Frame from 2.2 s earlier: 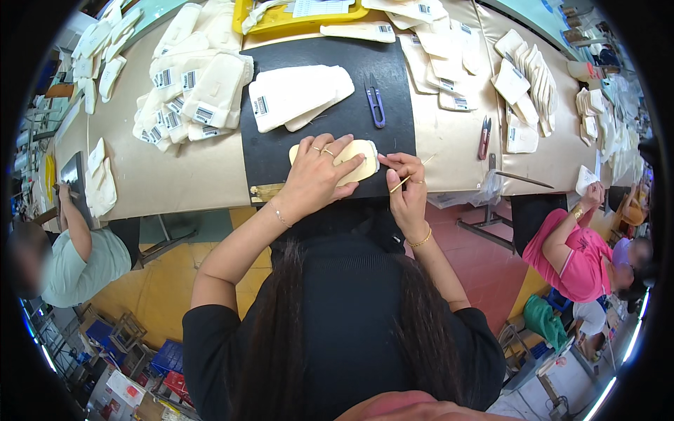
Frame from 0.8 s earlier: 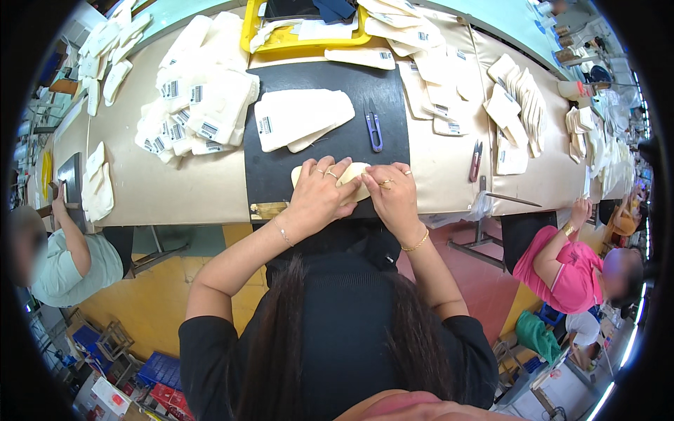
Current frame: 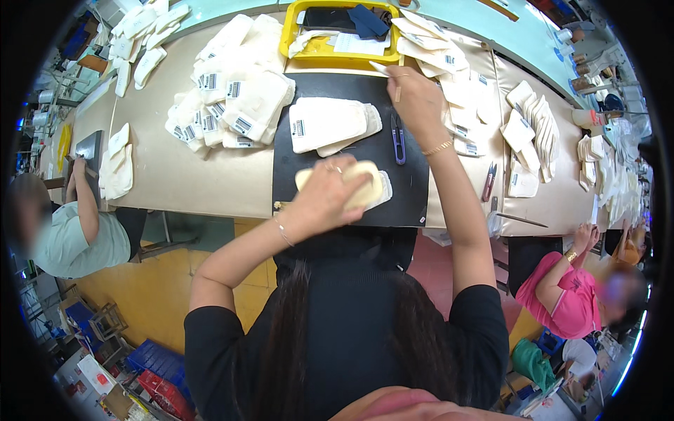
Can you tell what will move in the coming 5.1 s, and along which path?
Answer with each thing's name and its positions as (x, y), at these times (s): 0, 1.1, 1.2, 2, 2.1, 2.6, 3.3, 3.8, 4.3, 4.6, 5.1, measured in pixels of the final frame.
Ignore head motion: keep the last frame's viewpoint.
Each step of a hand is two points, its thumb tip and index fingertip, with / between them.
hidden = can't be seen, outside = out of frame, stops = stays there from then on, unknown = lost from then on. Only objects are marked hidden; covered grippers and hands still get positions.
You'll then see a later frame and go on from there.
yellow card template: (339, 185) (343, 195) (345, 195) (353, 189) (354, 189) (354, 189) (353, 189) (349, 189) (375, 210) (359, 211) (339, 201)
thin wooden stick: (398, 91) (440, 199) (438, 201) (420, 200) (418, 198) (408, 192) (397, 191) (450, 194) (473, 150) (489, 130) (414, 198)
cream fabric piece with label: (352, 188) (332, 129) (332, 129) (332, 129) (332, 129) (332, 129) (332, 129) (332, 129) hidden hidden hidden
cream fabric piece with label: (396, 74) (355, 193) (355, 193) (358, 187) (358, 188) (358, 187) (356, 188) (355, 188) (332, 118) stops
cream fabric piece with label: hidden hidden hidden hidden hidden hidden hidden (489, 103) (489, 103) (489, 110) (361, 190)
left hand: (358, 206)/(368, 175) (362, 223)/(372, 193) (364, 219)/(374, 189) (370, 211)/(381, 189) (372, 211)/(382, 189) (371, 211)/(381, 189) (372, 211)/(376, 191) (367, 208)/(379, 186) (387, 233)/(403, 211) (376, 235)/(386, 211) (360, 219)/(366, 193)
right hand: (394, 79)/(391, 72) (422, 177)/(426, 174) (420, 183)/(423, 179) (407, 194)/(406, 189) (409, 193)/(406, 186) (397, 187)/(398, 189) (383, 190)/(391, 191) (438, 178)/(427, 178) (467, 136)/(475, 133) (480, 115)/(491, 121) (394, 190)/(404, 190)

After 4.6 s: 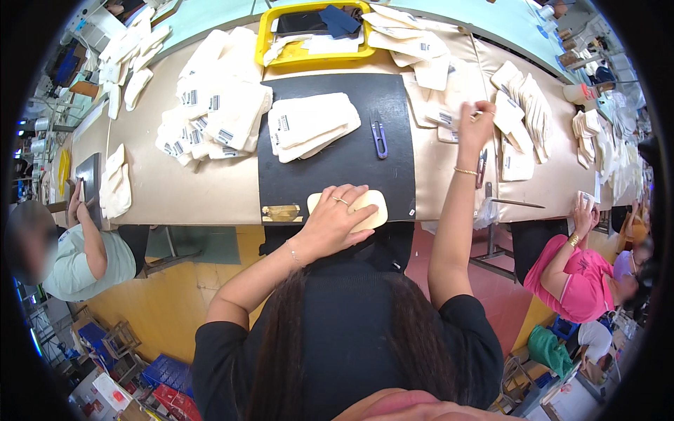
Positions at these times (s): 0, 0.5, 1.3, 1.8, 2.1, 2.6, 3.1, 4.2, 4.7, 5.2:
yellow card template: (348, 209) (326, 200) (338, 189) (338, 190) (337, 188) (336, 190) (322, 162) (342, 194) (333, 178) (331, 161)
thin wooden stick: (475, 115) (401, 191) (404, 200) (398, 185) (385, 181) (376, 188) (437, 184) hidden (575, 151) hidden
cream fabric piece with label: (468, 93) (342, 188) (344, 185) (343, 186) (341, 185) (342, 187) (313, 118) hidden hidden hidden
stack of cream fabric pieces: (313, 125) (313, 125) (313, 125) (313, 125) (313, 125) (313, 125) (313, 125) (303, 148) (553, 128) (532, 141)
left hand: (367, 232)/(374, 207) (348, 217)/(351, 191) (359, 208)/(365, 184) (361, 208)/(364, 186) (361, 209)/(362, 187) (360, 207)/(361, 187) (349, 180)/(349, 153) (346, 211)/(351, 185) (338, 195)/(343, 172) (345, 180)/(356, 154)
right hand: (464, 100)/(476, 105) (380, 185)/(390, 184) (390, 195)/(392, 193) (382, 181)/(384, 181) (372, 180)/(376, 179) (365, 185)/(374, 186) (413, 153)/(407, 150) (302, 159)/(302, 122) (545, 135)/(569, 120) (526, 142)/(558, 158)

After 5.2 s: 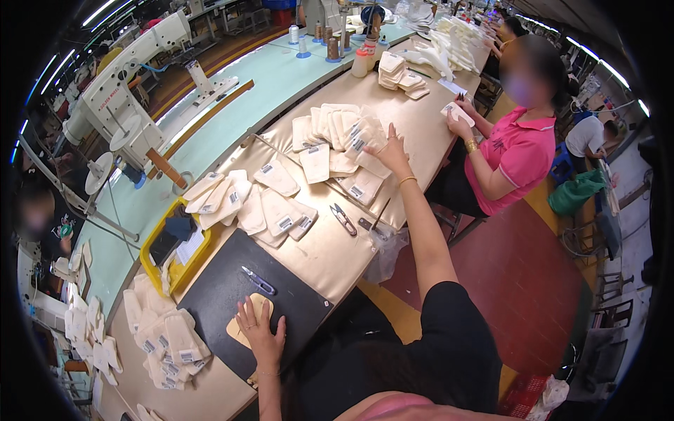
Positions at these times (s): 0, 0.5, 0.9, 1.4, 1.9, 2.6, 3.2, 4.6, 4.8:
stack of cream fabric pieces: (368, 143) (372, 162) stops
white paper tissue: hidden hidden hidden hidden hidden hidden hidden (337, 320) (329, 333)
left hand: (281, 320)/(266, 300) (282, 316)/(274, 304) (281, 321)/(277, 308) (283, 326)/(277, 311) (284, 328)/(280, 313) (281, 328)/(278, 312) (281, 329)/(277, 312) (313, 332)/(309, 295) (303, 323)/(320, 308)
right hand: (363, 151)/(395, 124) (302, 266)/(295, 264) (304, 273)/(294, 270) (386, 307)/(393, 305) (402, 257)/(404, 257) (388, 202)/(390, 202) (390, 288)/(391, 289) (325, 301)/(324, 297) (311, 302)/(308, 299)

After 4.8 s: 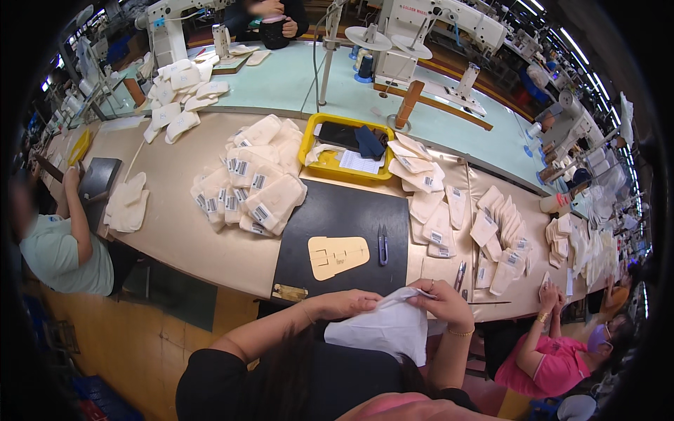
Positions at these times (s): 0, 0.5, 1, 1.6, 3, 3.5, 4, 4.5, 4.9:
white paper tissue: (381, 328) (373, 308) (363, 277) (401, 253) (456, 368) (450, 366) (456, 358) (465, 357) (476, 371)
left hand: (379, 304)/(388, 307) (366, 288)/(369, 278) (341, 250)/(344, 247) (330, 260)/(364, 215) outside outside outside outside outside
right hand: (407, 300)/(403, 296) (402, 292)/(421, 258) (392, 281)/(396, 257) (487, 261)/(475, 250) outside/(509, 417) outside/(509, 406) outside/(509, 400) outside/(474, 418) outside/(522, 410)

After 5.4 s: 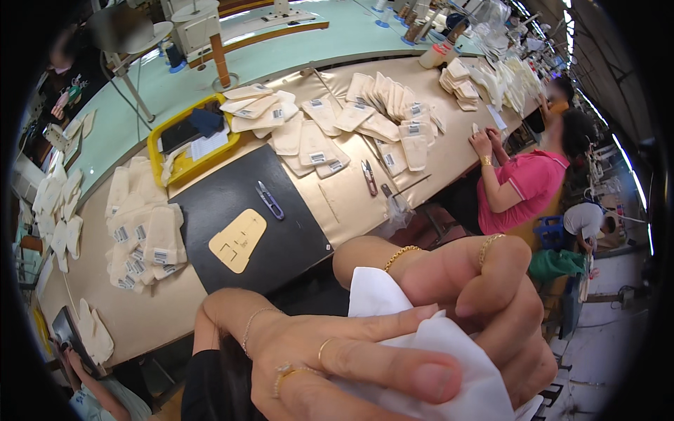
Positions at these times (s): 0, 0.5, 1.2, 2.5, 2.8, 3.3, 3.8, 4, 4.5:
white paper tissue: (427, 347) (414, 342) (404, 314) (366, 319) (360, 326) (325, 320) (226, 173) (253, 171) (271, 212)
left hand: (383, 418)/outside (414, 404)/(459, 412) (408, 310)/(446, 294) (415, 335)/(459, 346) (403, 342)/(440, 364) (388, 332)/(417, 360) (245, 226)/(211, 158) (286, 232)/(239, 146) (311, 275)/(267, 227)
right hand: outside/(433, 387) (358, 405)/(381, 370) (261, 306)/(275, 267) (379, 357)/(390, 329) (376, 353)/(381, 336) (337, 402)/(344, 382) (284, 221)/(286, 108) (345, 199)/(277, 105) (274, 257)/(296, 215)

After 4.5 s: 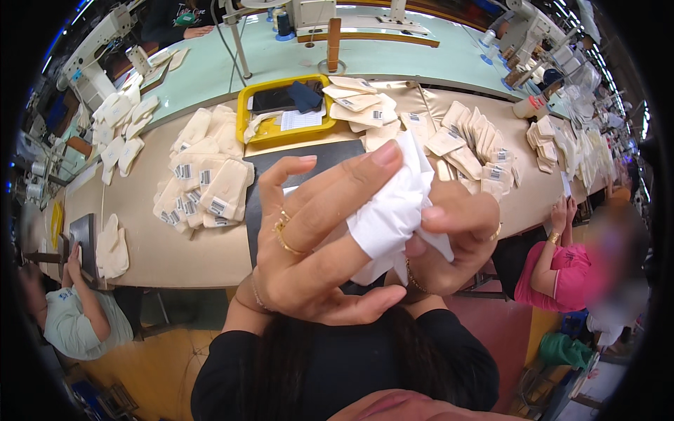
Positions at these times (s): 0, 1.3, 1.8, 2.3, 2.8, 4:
white paper tissue: (395, 208) (382, 274) (347, 203) (414, 336) (418, 348) (391, 395)
left hand: (399, 279)/(393, 222) (350, 339)/(314, 258) (272, 325)/(330, 176) (181, 349)/(293, 256) (217, 333)/(291, 260) (229, 323)/(268, 259)
right hand: (377, 251)/(425, 221) (375, 313)/(409, 269) (305, 233)/(325, 194) (402, 340)/(416, 324) (397, 382)/(401, 379) (370, 413)/(344, 407)

